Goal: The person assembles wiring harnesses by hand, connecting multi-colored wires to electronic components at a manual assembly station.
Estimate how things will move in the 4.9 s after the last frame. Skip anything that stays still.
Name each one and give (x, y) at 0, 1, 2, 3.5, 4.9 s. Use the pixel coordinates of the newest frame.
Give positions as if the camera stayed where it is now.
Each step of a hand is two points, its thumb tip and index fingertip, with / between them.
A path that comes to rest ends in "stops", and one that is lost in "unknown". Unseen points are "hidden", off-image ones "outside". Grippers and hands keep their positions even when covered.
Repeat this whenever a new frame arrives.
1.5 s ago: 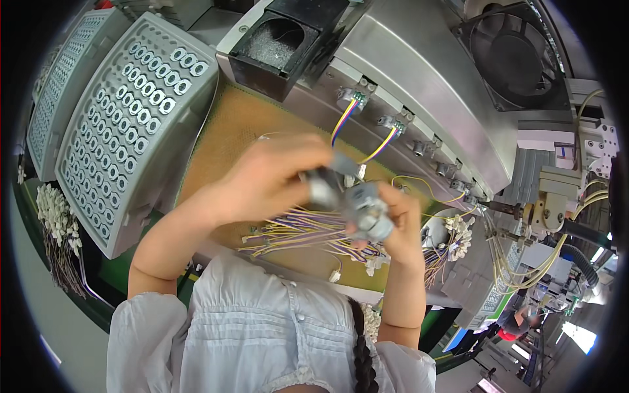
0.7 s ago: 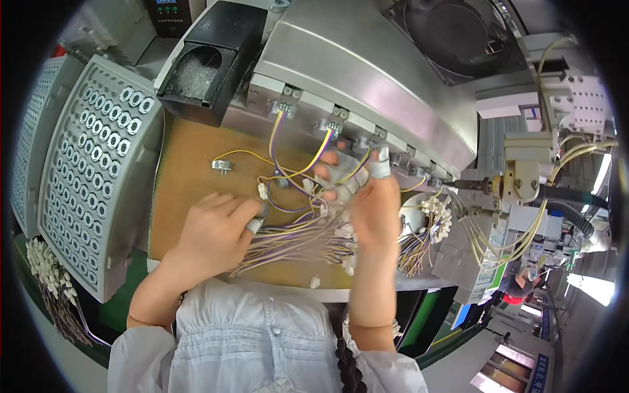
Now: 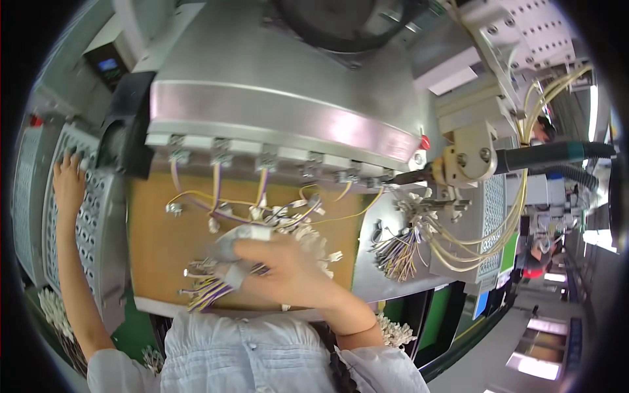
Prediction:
small metal motor: hidden (211, 255) (248, 252) (318, 172) (318, 172)
small metal motor: hidden hidden hidden (59, 184) (173, 275)
left hand: (73, 170)/(73, 153) (217, 264)/(213, 239) (223, 260)/(226, 240) (50, 185)/(44, 169) (178, 285)/(166, 251)
right hand: (231, 267)/(226, 253) (241, 270)/(242, 262) (256, 264)/(264, 257) (350, 216)/(341, 208) (224, 289)/(218, 276)

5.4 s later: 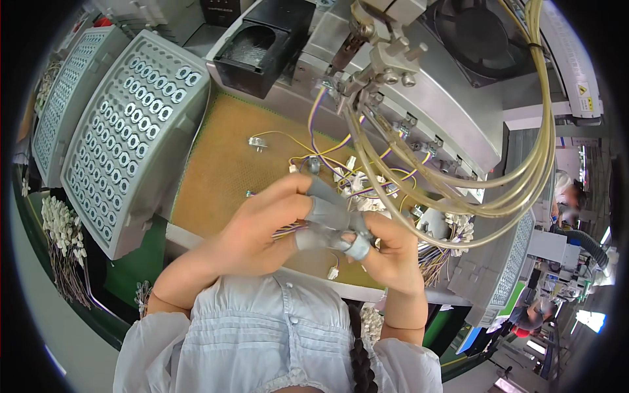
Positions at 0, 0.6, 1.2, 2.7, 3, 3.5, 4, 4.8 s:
small metal motor: (332, 228) (340, 239) (345, 233) (435, 219) (439, 172) hidden hidden hidden
small metal motor: hidden hidden hidden hidden hidden hidden (174, 72) (329, 222)
left hand: (307, 233)/(327, 213) (312, 237)/(328, 223) (312, 229)/(331, 211) (308, 228)/(317, 216) (285, 232)/(298, 213) (256, 228)/(259, 212) (174, 71)/(172, 64) (314, 239)/(323, 203)
right hand: (339, 236)/(340, 229) (341, 260)/(352, 249) (353, 254)/(362, 241) (450, 220)/(428, 197) (447, 182)/(433, 171) (303, 239)/(304, 212) (334, 231)/(330, 210) (335, 250)/(350, 241)

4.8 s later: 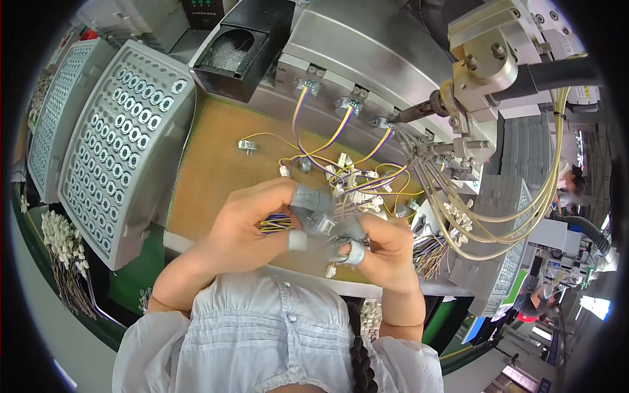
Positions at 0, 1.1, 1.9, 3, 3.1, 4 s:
small metal motor with wires: (308, 85) (308, 85) (299, 106) (238, 138) stops
small metal motor with wires: (350, 105) (350, 105) (341, 124) (258, 143) stops
small metal motor: (320, 222) (403, 216) (450, 214) (386, 216) (281, 169) (287, 187)
left hand: (306, 240)/(314, 204) (234, 206)/(240, 192) (299, 158)/(315, 142) (238, 190)/(242, 170) (235, 191)/(235, 166) (243, 187)/(249, 155)
right hand: (327, 250)/(342, 241) (414, 225)/(394, 210) (458, 217)/(443, 206) (387, 216)/(388, 199) (300, 200)/(301, 177) (283, 198)/(289, 192)

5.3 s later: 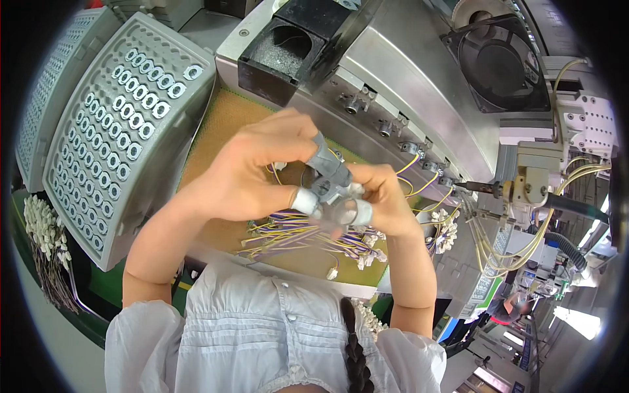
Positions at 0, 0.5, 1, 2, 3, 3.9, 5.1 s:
small metal motor: (329, 190) (350, 136) (354, 102) stops
small metal motor: hidden hidden hidden (148, 100) (344, 185) (389, 127) (389, 127)
yellow and purple wire harness: hidden (343, 167) (341, 130) stops
left hand: (304, 186)/(323, 161) (274, 210)/(280, 197) (260, 187)/(269, 178) (140, 116)/(132, 80) (314, 186)/(336, 169) (272, 203)/(291, 190) (319, 230)/(333, 198)
right hand: (334, 201)/(320, 184) (366, 138)/(329, 137) (348, 174)/(351, 145) (324, 205)/(328, 194) (347, 200)/(339, 191) (385, 178)/(377, 151) (344, 234)/(343, 224)

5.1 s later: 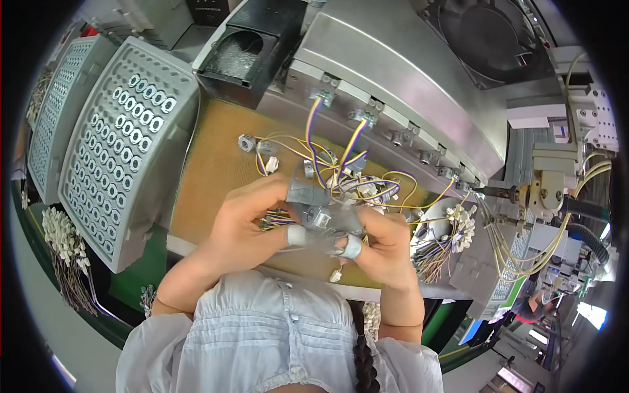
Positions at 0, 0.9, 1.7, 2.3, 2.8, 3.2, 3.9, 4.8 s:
small metal motor: (317, 217) (360, 222) (393, 190) (406, 141) stops
small metal motor: hidden hidden hidden hidden hidden (132, 77) (314, 225) (339, 239)
left hand: (303, 231)/(313, 197) (327, 237)/(333, 211) (269, 236)/(280, 213) (269, 207)/(279, 192) (212, 151)/(213, 124) (134, 80)/(132, 70) (303, 239)/(311, 208) (306, 240)/(319, 227)
right hand: (330, 235)/(331, 225) (350, 237)/(351, 229) (363, 206)/(356, 199) (405, 144)/(371, 142) (332, 228)/(322, 213) (304, 220)/(297, 206) (327, 250)/(331, 226) (347, 258)/(346, 235)

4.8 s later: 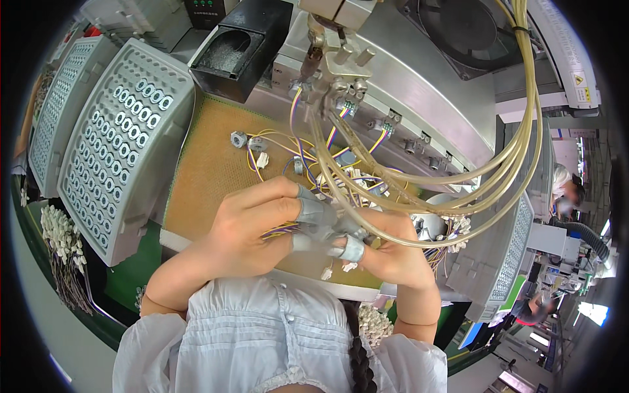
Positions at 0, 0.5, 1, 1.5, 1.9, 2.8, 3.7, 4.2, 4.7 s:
small metal motor: (322, 229) (320, 223) (324, 234) (342, 221) (409, 191) hidden hidden hidden hidden
small metal motor: hidden hidden hidden hidden hidden hidden (143, 79) (313, 224) (327, 236)
left hand: (290, 230)/(301, 215) (297, 226)/(303, 203) (290, 230)/(303, 216) (296, 221)/(313, 214) (261, 228)/(257, 175) unknown
right hand: (330, 247)/(329, 225) (328, 243)/(335, 219) (329, 245)/(338, 236) (340, 235)/(336, 220) (412, 191)/(382, 186) (414, 202)/(406, 192) (345, 219)/(340, 204) (324, 245)/(330, 239) (336, 246)/(343, 247)

